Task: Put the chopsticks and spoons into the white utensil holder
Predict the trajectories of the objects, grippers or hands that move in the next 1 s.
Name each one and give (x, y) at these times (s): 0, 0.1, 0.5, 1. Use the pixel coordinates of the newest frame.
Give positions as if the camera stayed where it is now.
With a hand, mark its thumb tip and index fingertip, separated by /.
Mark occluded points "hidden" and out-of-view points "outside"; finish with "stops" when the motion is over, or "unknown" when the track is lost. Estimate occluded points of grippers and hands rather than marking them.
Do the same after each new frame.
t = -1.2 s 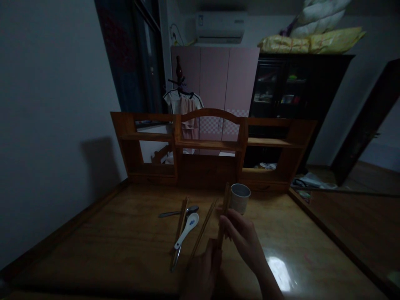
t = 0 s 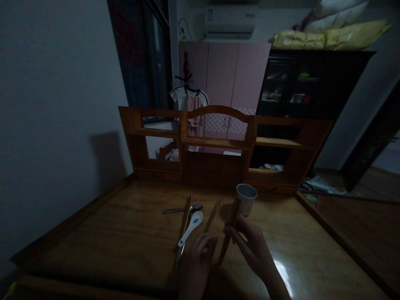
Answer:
left hand: (215, 239)/(219, 239) (211, 235)/(214, 233) (204, 232)/(207, 222) (201, 226)/(206, 221)
right hand: (229, 228)/(230, 233) (231, 228)/(231, 232) (235, 228)/(235, 232) (237, 228)/(237, 231)

